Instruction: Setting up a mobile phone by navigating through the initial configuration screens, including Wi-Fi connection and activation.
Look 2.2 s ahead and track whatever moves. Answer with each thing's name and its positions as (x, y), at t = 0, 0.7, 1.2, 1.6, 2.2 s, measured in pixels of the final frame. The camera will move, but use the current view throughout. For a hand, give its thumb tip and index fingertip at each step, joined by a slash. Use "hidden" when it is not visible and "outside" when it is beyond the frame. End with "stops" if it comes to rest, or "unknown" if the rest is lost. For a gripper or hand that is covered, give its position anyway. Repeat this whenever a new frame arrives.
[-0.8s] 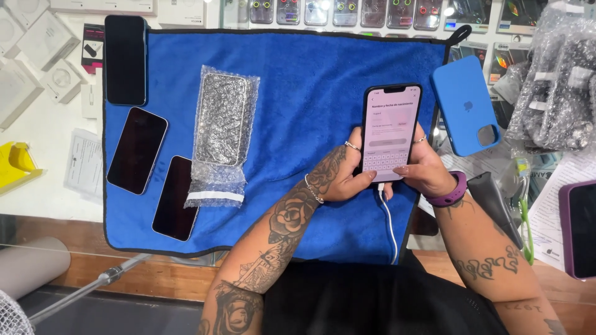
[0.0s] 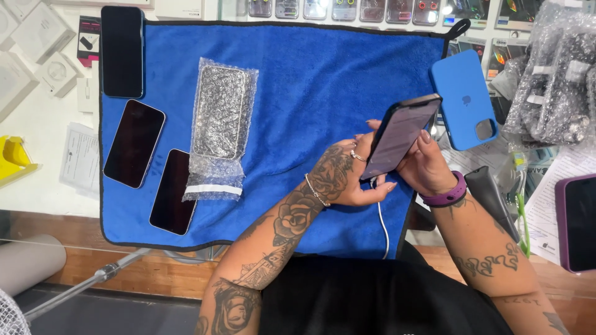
black smartphone with lit screen: (399, 138) (394, 132) (400, 138) (397, 138) (390, 129)
left hand: (389, 187)/(389, 134) (380, 174)/(379, 130) (386, 175)/(382, 132) (387, 177)/(380, 129) (377, 173)/(379, 128)
right hand: (422, 132)/(378, 122) (406, 140)/(391, 115) (425, 123)/(386, 137) (419, 139)/(384, 125) (395, 159)/(394, 111)

